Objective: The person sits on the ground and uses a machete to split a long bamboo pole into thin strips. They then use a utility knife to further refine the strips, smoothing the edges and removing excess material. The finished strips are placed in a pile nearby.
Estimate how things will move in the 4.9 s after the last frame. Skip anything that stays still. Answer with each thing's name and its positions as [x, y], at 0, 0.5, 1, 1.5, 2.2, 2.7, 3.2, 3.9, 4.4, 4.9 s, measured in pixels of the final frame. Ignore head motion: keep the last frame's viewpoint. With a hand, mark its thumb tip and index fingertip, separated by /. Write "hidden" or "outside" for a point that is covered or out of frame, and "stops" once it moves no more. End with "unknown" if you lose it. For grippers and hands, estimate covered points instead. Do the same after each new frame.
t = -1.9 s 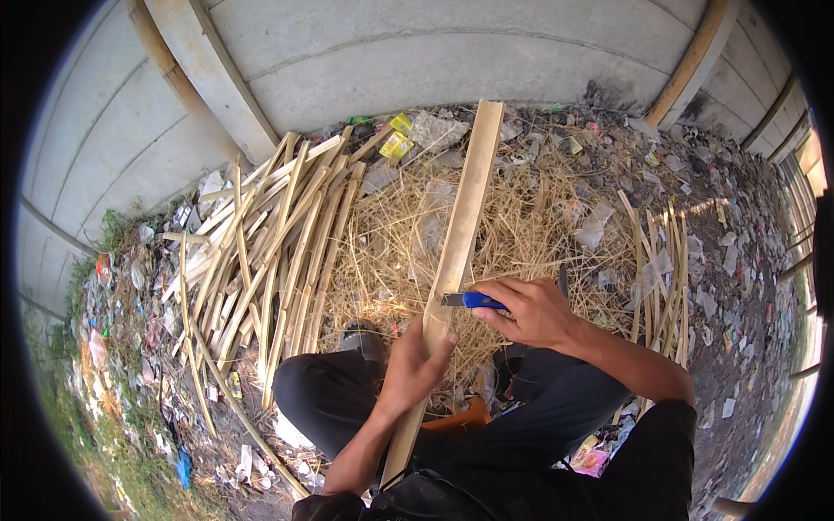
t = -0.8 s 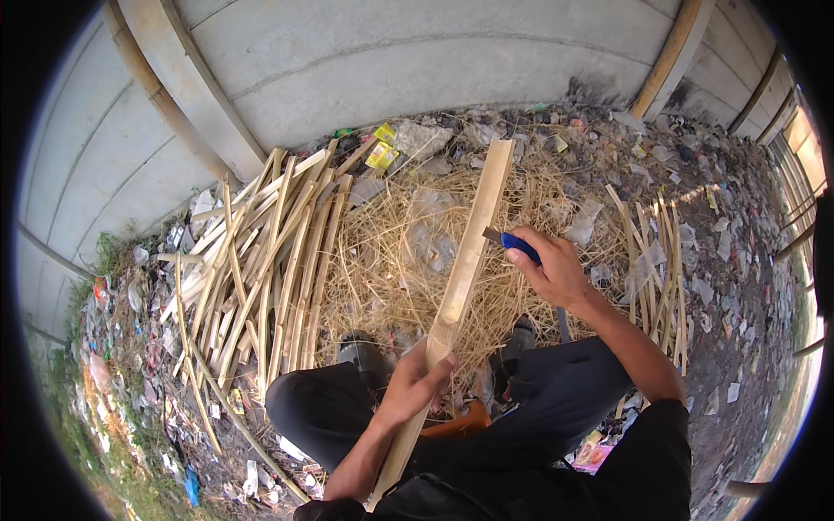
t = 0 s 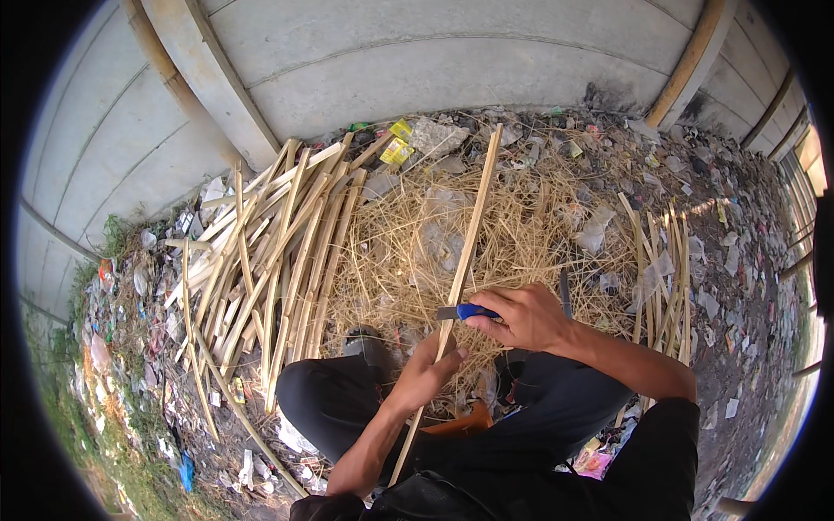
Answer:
long split bamboo strip: [456, 289] [467, 313] [461, 309] [454, 291] [456, 284] [454, 299] [449, 317] [453, 288] [458, 314] [458, 331]
blue utility knife: [470, 311] [535, 231] [521, 257] [477, 323] [463, 325] [494, 270] [565, 205] [465, 318] [507, 261] [566, 200]
left hand: [466, 349]/[453, 355] [464, 377]/[454, 378] [454, 373]/[448, 371] [449, 353]/[445, 364] [444, 351]/[448, 347] [442, 370]/[444, 366] [433, 386]/[431, 389] [445, 350]/[438, 347] [449, 372]/[443, 371] [436, 388]/[427, 396]
right hand: [471, 324]/[475, 305] [533, 234]/[535, 231] [526, 264]/[524, 258] [474, 335]/[481, 315] [460, 338]/[470, 319] [491, 276]/[500, 264] [557, 203]/[560, 206] [462, 334]/[470, 315] [497, 271]/[506, 262] [554, 202]/[559, 208]

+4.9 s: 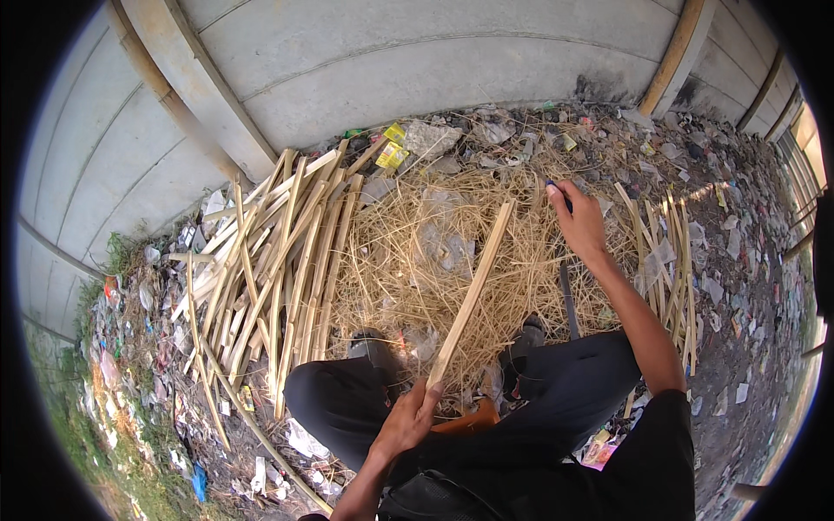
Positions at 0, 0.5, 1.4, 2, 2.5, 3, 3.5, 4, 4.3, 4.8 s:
long split bamboo strip: [457, 328] [454, 286] [459, 315] [449, 289] [452, 279] [448, 273] [451, 282] [445, 272] [449, 272] [452, 275]
blue utility knife: [558, 193] [472, 314] [516, 230] [524, 244] [472, 318] [466, 318] [539, 222] [464, 318] [462, 318] [474, 302]
left hand: [438, 385]/[430, 394] [444, 352]/[431, 363] [446, 376]/[434, 389] [440, 360]/[417, 369] [449, 347]/[418, 356] [448, 344]/[418, 353] [442, 358]/[415, 362] [442, 345]/[411, 351] [447, 342]/[416, 347] [448, 349]/[419, 353]
right hand: [546, 196]/[552, 202] [470, 324]/[477, 308] [512, 235]/[519, 232] [517, 255]/[531, 235] [470, 332]/[477, 313] [461, 333]/[473, 315] [519, 237]/[527, 231] [462, 332]/[471, 314] [459, 333]/[468, 314] [479, 303]/[491, 290]

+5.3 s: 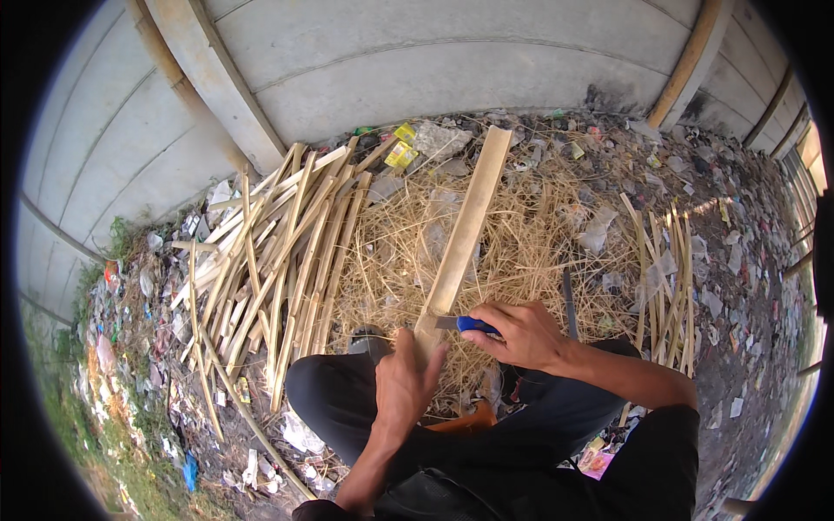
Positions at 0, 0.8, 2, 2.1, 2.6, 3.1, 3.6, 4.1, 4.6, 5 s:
long split bamboo strip: [452, 274] [464, 292] [455, 316] [446, 314] [449, 301] [467, 314] [466, 319] [452, 297] [443, 274] [445, 275]
blue utility knife: [470, 324] [524, 246] [587, 189] [571, 209] [557, 218] [535, 215] [566, 199] [494, 296] [463, 329] [464, 326]
left hand: [444, 347]/[414, 348] [451, 364]/[421, 365] [428, 397]/[400, 393] [425, 394]/[397, 392] [439, 378]/[408, 379] [453, 382]/[420, 377] [453, 383]/[421, 381] [441, 373]/[413, 375] [441, 355]/[409, 357] [445, 353]/[420, 346]
right hand: [469, 335]/[475, 315] [513, 258]/[522, 250] [569, 191]/[575, 196] [563, 211]/[572, 218] [531, 225]/[532, 215] [512, 239]/[526, 221] [548, 209]/[551, 199] [495, 304]/[499, 289] [463, 341]/[465, 320] [463, 340]/[464, 318]

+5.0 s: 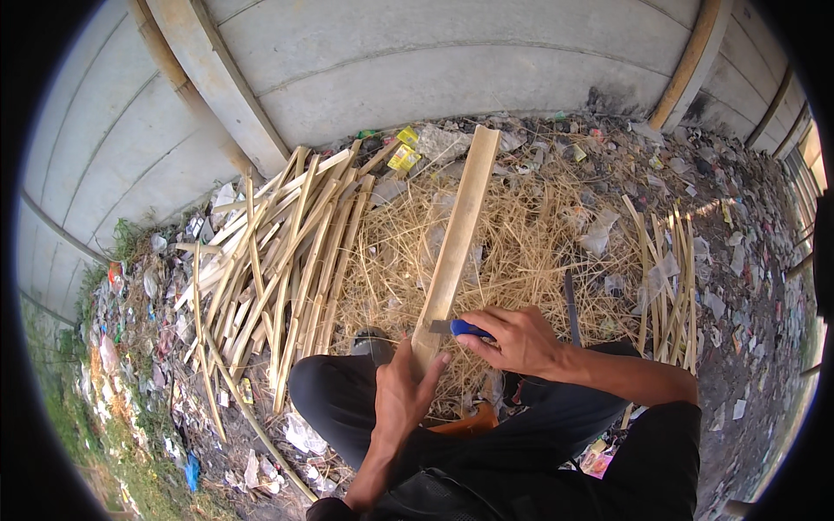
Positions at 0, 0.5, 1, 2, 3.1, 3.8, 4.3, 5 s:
long split bamboo strip: [446, 277] [446, 278] [431, 296] [457, 292] [448, 287] [442, 311] [450, 330] [447, 291]
blue utility knife: [464, 328] [464, 325] [507, 263] [487, 294] [467, 316] [491, 273] [551, 197] [494, 295]
left hand: [446, 355]/[421, 347] [445, 355]/[423, 351] [430, 372]/[411, 367] [448, 373]/[426, 368] [445, 358]/[434, 348] [436, 380]/[425, 367] [435, 401]/[426, 394] [443, 364]/[425, 354]
right hand: [463, 342]/[465, 319] [464, 337]/[468, 317] [500, 276]/[507, 258] [483, 309]/[487, 288] [468, 326]/[472, 306] [488, 282]/[491, 267] [541, 202]/[545, 199] [494, 302]/[497, 284]

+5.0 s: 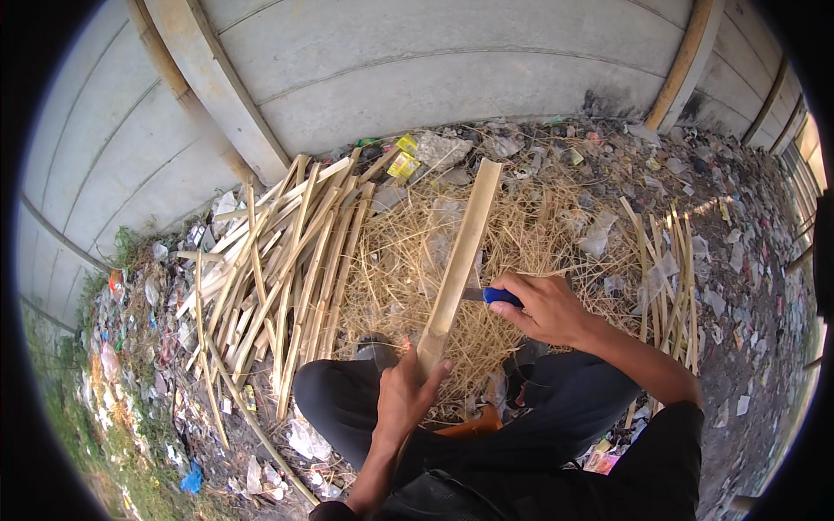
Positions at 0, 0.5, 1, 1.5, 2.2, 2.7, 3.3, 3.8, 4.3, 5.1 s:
long split bamboo strip: [450, 294] [455, 284] [458, 282] [462, 296] [454, 325] [441, 300] [449, 295] [451, 299] [458, 315] [456, 298]
blue utility knife: [495, 296] [471, 330] [471, 323] [507, 268] [544, 194] [491, 306] [463, 345] [465, 340] [520, 252] [473, 333]
left hand: [446, 365]/[428, 357] [454, 357]/[430, 355] [457, 353]/[434, 351] [452, 367]/[431, 362] [438, 400]/[420, 394] [435, 373]/[435, 376] [439, 363]/[448, 369] [442, 367]/[446, 363] [441, 383]/[441, 383] [447, 367]/[440, 370]
right hand: [496, 303]/[498, 286] [469, 342]/[473, 324] [469, 337]/[474, 319] [500, 282]/[506, 267] [533, 197]/[536, 196] [487, 316]/[493, 298] [460, 359]/[464, 340] [463, 352]/[465, 334] [512, 264]/[517, 254] [471, 345]/[475, 326]

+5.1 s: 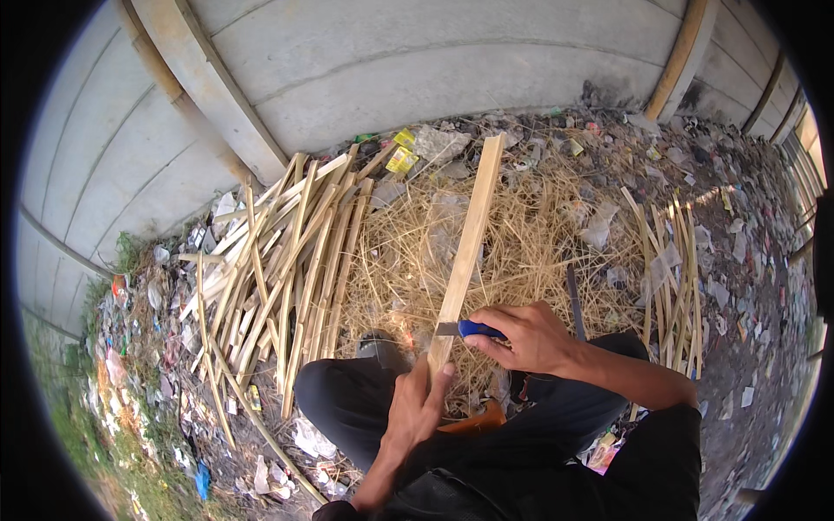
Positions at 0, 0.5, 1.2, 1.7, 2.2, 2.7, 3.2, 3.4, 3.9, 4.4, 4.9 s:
long split bamboo strip: [456, 294] [445, 308] [372, 302] [122, 180] [205, 207] [346, 263] [361, 287] [362, 284] [393, 275] [431, 275] [444, 253]
blue utility knife: [473, 330] [484, 291] [571, 196] [571, 206] [539, 221] [584, 219] [582, 223] [582, 221] [607, 212] [625, 205] [647, 197]
left hand: [448, 364]/[440, 367] [439, 376]/[436, 374] [362, 393]/[350, 391] [143, 190]/[142, 197] [66, 176]/[92, 177] [136, 263]/[152, 258] [167, 313]/[182, 304] [174, 321]/[189, 306] [247, 345]/[246, 332] [276, 402]/[241, 356] [254, 345]/[228, 297]
right hand: [471, 341]/[475, 322] [484, 296]/[488, 277] [566, 199]/[575, 194] [564, 218]/[570, 206] [516, 237]/[517, 200] [569, 213]/[552, 219] [560, 236]/[549, 227] [559, 229]/[548, 222] [604, 189]/[592, 197] [619, 184]/[605, 187] [643, 177]/[628, 180]

